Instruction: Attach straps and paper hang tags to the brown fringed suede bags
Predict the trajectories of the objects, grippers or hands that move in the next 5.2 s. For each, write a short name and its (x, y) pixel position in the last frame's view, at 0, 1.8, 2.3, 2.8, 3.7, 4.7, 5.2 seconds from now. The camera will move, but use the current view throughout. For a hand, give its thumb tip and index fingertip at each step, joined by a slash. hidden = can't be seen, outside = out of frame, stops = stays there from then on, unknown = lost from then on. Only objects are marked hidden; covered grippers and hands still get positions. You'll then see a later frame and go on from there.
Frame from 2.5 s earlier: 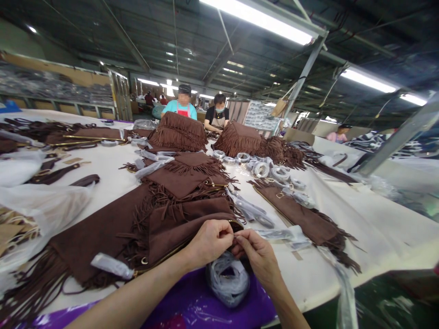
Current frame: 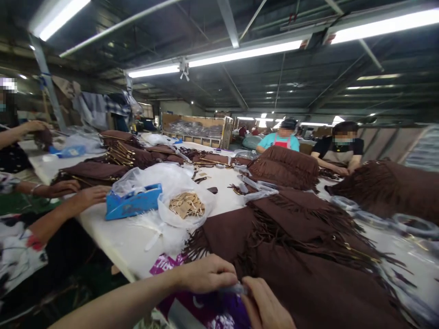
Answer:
brown fringed suede bag: (316, 288) (316, 288) (316, 288) (316, 288) (316, 288) (288, 271) (290, 300)
brown paper hang tag: hidden hidden hidden (274, 229) outside hidden hidden
left hand: (237, 283)/(233, 295) (207, 228)/(210, 226) (191, 197)/(186, 198) (284, 222)/(269, 217) outside outside outside

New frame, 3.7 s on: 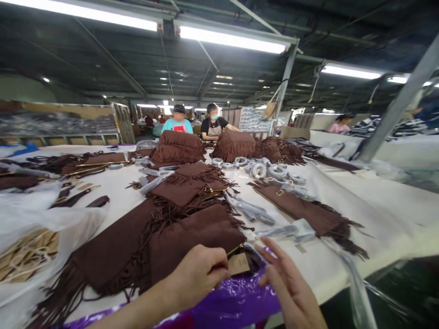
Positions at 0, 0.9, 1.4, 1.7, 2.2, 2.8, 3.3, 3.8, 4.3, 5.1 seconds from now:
brown fringed suede bag: (192, 238) (174, 243) (174, 265) (170, 267) (173, 267) (169, 266) (170, 267) (171, 267) (172, 265) (165, 266)
brown paper hang tag: (238, 264) hidden hidden hidden hidden hidden hidden hidden hidden (243, 307)
left hand: (226, 272)/(228, 281) (235, 247)/(234, 244) (224, 271)/(226, 291) (226, 283)/(218, 283) (212, 288)/(210, 302) (209, 299)/(213, 285) (216, 299)/(225, 298) (212, 294)/(226, 302) (217, 294)/(222, 305) (209, 248)/(214, 258)
right hand: (261, 265)/(263, 240) (262, 257)/(254, 262) (242, 326)/(227, 310) unknown

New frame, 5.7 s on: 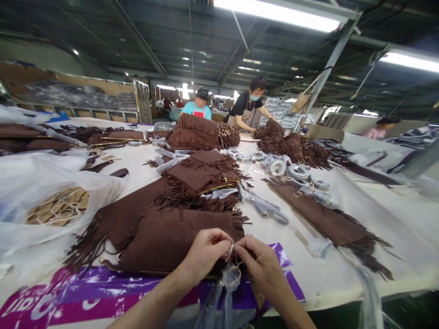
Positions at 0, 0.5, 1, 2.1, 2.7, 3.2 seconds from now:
brown paper hang tag: (257, 292) (258, 295) hidden (256, 272) (254, 266) (257, 264)
left hand: (232, 244)/(234, 248) (226, 248)/(231, 254) (227, 251)/(229, 250) (235, 243)/(231, 246) (250, 254)/(258, 265) (250, 255)/(248, 263)
right hand: (236, 245)/(234, 258) (235, 246)/(238, 260) (238, 252)/(236, 257) (263, 251)/(256, 246) (264, 245)/(252, 234) (261, 244)/(244, 232)

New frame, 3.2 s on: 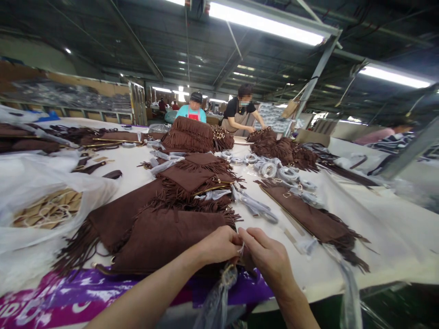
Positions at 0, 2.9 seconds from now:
brown fringed suede bag: (191, 177) (212, 196)
left hand: (241, 253)/(239, 261) (238, 303)/(235, 299)
right hand: (251, 242)/(236, 232) (223, 229)/(230, 226)

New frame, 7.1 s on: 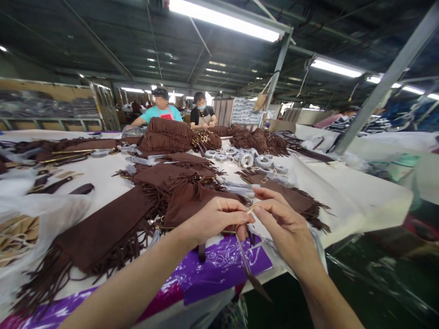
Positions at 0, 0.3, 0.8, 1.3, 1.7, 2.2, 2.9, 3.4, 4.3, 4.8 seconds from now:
brown paper hang tag: (259, 287) (239, 282) hidden hidden hidden hidden hidden hidden hidden (252, 248)
left hand: (254, 218)/(253, 227) (262, 228)/(258, 238) (253, 242)/(245, 242) (245, 233)/(242, 239) (241, 229)/(242, 239) (233, 237)/(226, 243) (228, 231)/(226, 239) (231, 242)/(230, 242) (227, 238)/(229, 244) (225, 231)/(224, 240)
right hand: (255, 207)/(250, 218) (256, 218)/(251, 226) (249, 245)/(245, 250) (248, 242)/(245, 245) (256, 252)/(258, 262) (228, 270)/(223, 277) (241, 237)/(237, 240) (240, 239)/(238, 246) (236, 241)/(236, 250) (238, 242)/(234, 243)

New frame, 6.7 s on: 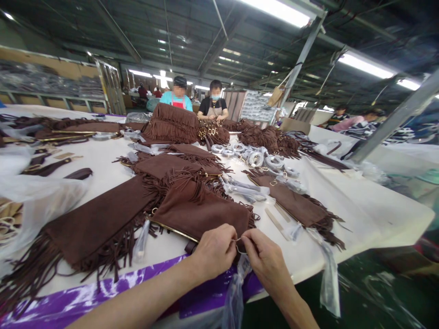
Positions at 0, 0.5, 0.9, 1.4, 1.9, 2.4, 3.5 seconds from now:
brown fringed suede bag: (202, 209) (203, 208) (201, 210) (208, 211) (217, 220) (221, 218) hidden
brown paper hang tag: hidden (262, 254) (244, 239) (213, 227) (192, 215) (253, 259) hidden
left hand: (231, 244)/(235, 245) (227, 233)/(225, 234) (236, 241)/(242, 228) (208, 221)/(207, 226) (185, 213)/(188, 219) (180, 247)/(189, 232) (134, 253)/(137, 231)
right hand: (244, 238)/(242, 247) (273, 255)/(261, 230) (254, 243)/(246, 241) (242, 270)/(239, 247) (240, 250)/(236, 238) (267, 245)/(268, 242) unknown

